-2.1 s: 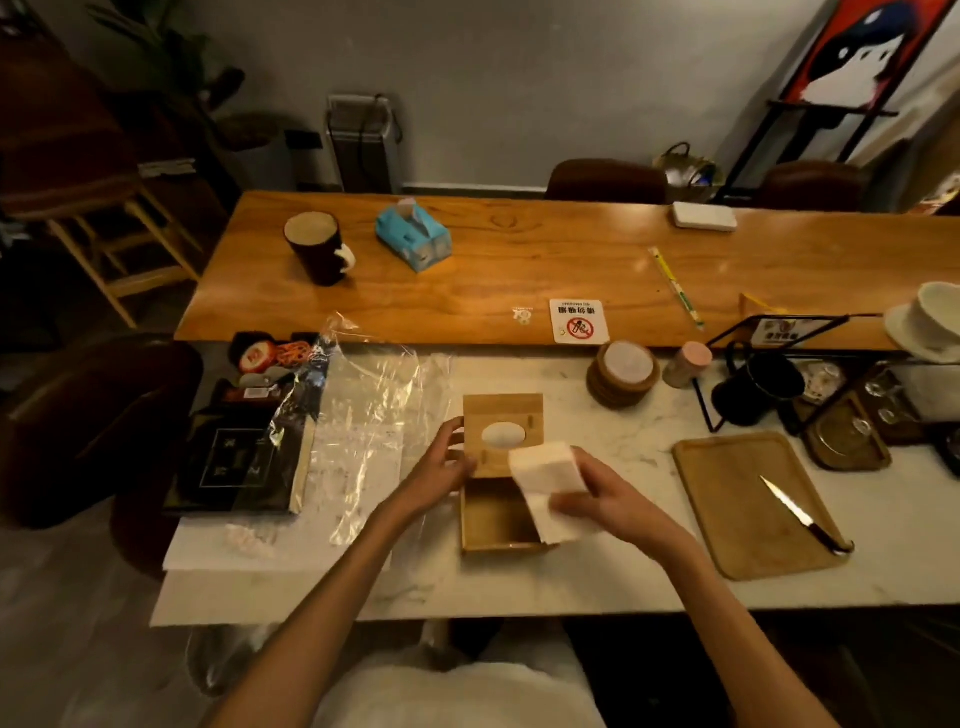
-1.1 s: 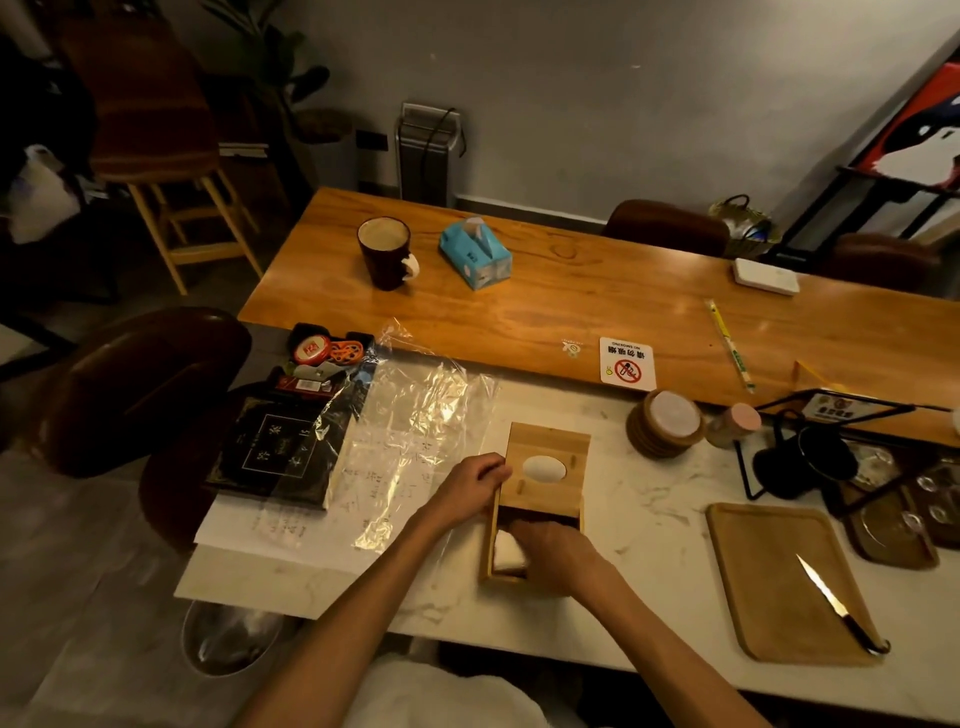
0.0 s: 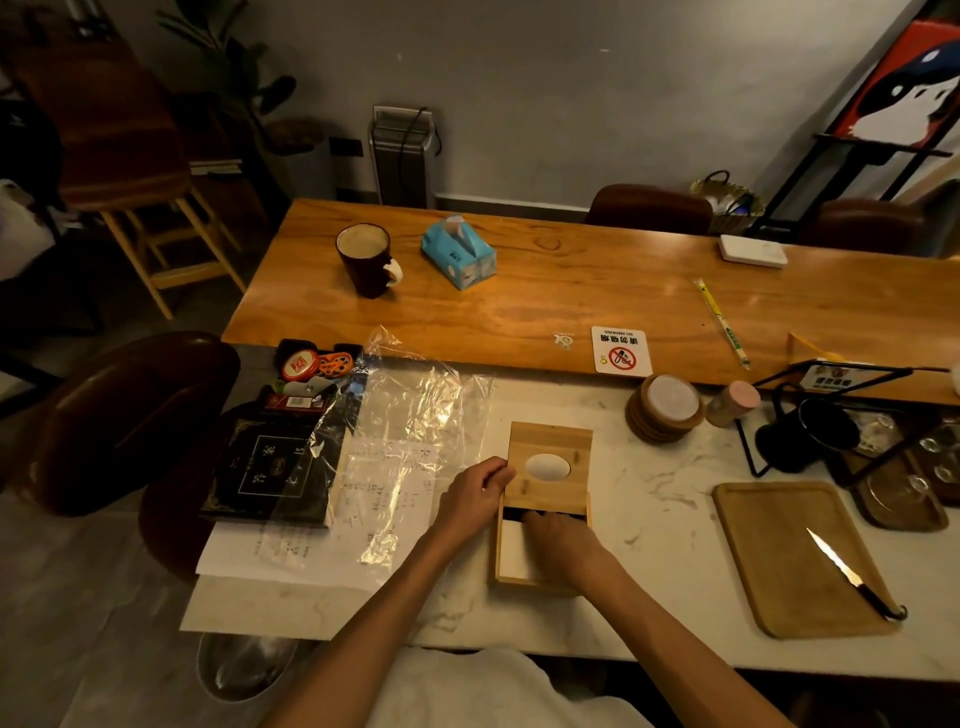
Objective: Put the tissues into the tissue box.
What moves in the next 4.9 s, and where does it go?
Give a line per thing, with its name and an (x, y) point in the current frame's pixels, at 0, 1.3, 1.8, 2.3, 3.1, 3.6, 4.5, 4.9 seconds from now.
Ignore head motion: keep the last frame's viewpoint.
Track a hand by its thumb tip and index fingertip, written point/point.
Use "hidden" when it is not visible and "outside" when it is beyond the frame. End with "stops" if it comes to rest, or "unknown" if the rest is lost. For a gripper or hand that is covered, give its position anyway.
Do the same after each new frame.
stack of white tissues: (525, 552) (540, 551) (542, 553) (543, 553) (547, 552) (547, 552) hidden hidden
wooden tissue box with lid: (545, 513) (545, 513) (545, 513) (545, 513) (545, 513) (539, 512) (535, 535) (545, 494)
left hand: (510, 469)/(508, 488) (530, 569)/(524, 533) (521, 587)/(518, 540) (533, 603)/(530, 575) (526, 495)/(503, 472) (504, 430)/(526, 443) (512, 500)/(506, 486) (513, 447)/(546, 460)
right hand: (540, 540)/(526, 514) (554, 571)/(566, 543) (553, 570)/(567, 550) (541, 593)/(544, 578) (612, 504)/(588, 494) (622, 467)/(583, 466) (608, 526)/(584, 525) (613, 472)/(585, 476)

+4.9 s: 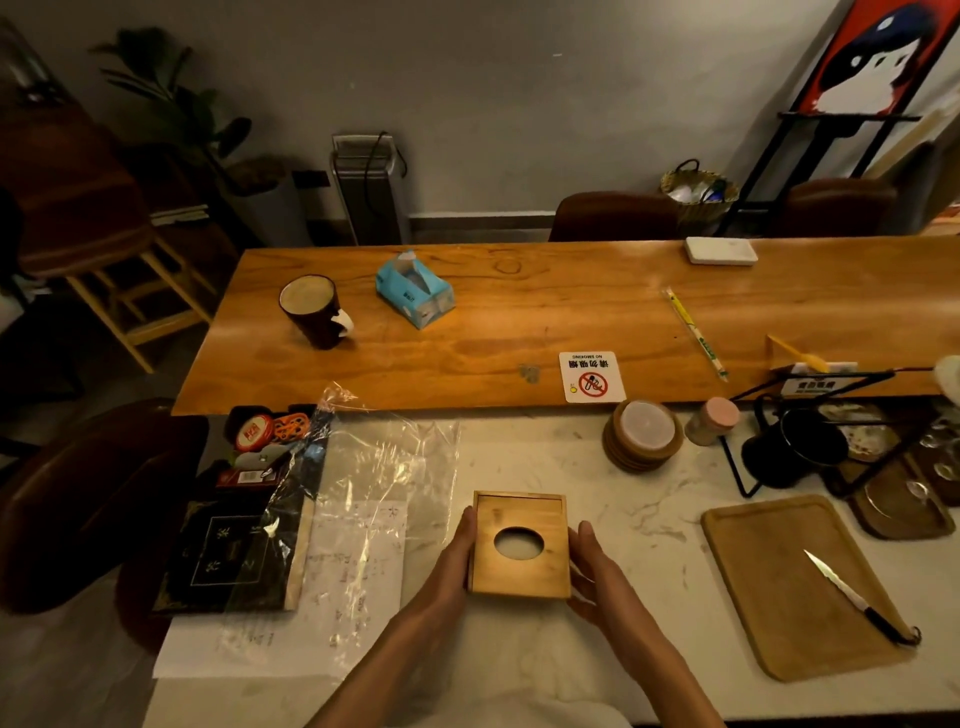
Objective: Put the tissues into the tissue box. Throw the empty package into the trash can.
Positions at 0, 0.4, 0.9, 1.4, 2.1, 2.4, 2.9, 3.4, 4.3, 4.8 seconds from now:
wooden tissue box with lid: (519, 546) (525, 458) (524, 445) (524, 445) (524, 445) (524, 445) hidden hidden hidden hidden
clear plastic package: (360, 525) (360, 525) (360, 525) (358, 525) (322, 512) (201, 553) outside outside outside outside
left hand: (474, 507)/(512, 515) (481, 416)/(515, 427) (457, 413)/(453, 405) (333, 407)/(325, 399) (168, 391)/(193, 406) outside outside unknown
right hand: (582, 524)/(555, 529) (580, 421)/(555, 427) (588, 423)/(577, 420) (435, 463)/(427, 496) (399, 415)/(395, 410) (307, 421)/(307, 426) outside outside outside unknown

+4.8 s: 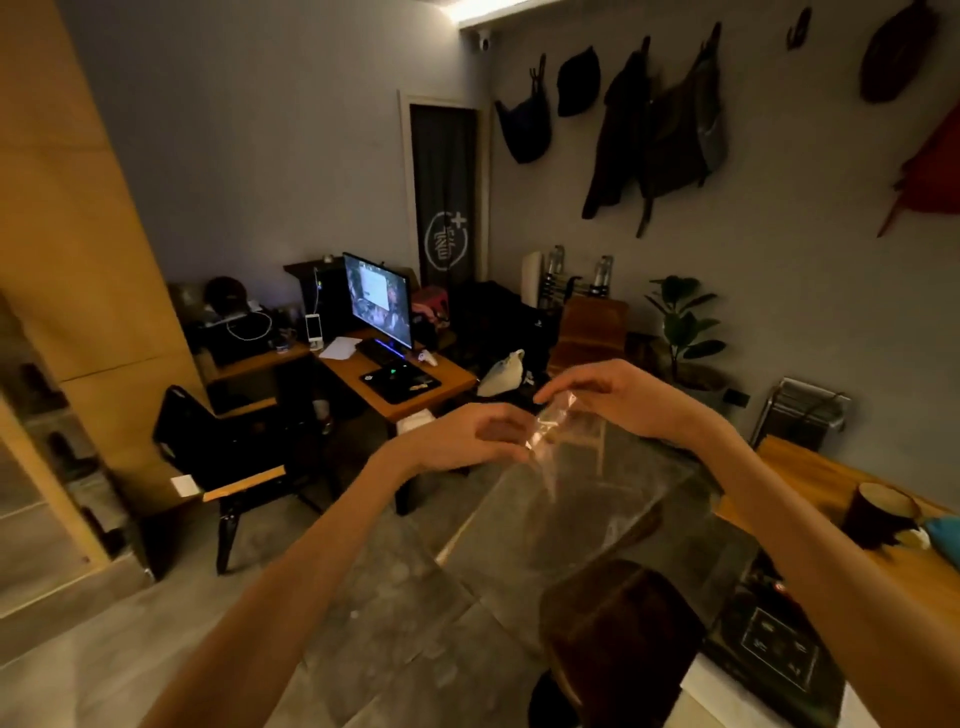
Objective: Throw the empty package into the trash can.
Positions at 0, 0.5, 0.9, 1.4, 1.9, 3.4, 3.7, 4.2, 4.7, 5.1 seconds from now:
clear plastic package: (547, 503) (482, 513) (484, 505) (502, 465) (503, 495) (467, 553) (476, 525) (472, 503) (501, 596) outside
left hand: (524, 454)/(539, 427) (459, 426)/(458, 415) (422, 440)/(449, 437) (443, 463)/(450, 443) (433, 472)/(445, 452) (434, 552)/(440, 539) (431, 513)/(447, 513) (474, 491)/(474, 490) (493, 637)/(499, 612) outside/(495, 720)
right hand: (565, 396)/(533, 398) (570, 457)/(561, 436) (540, 462)/(526, 455) (558, 454)/(538, 442) (566, 487)/(542, 454) (504, 550)/(494, 529) (520, 513)/(513, 507) (516, 460)/(503, 447) (493, 599)/(499, 611) outside

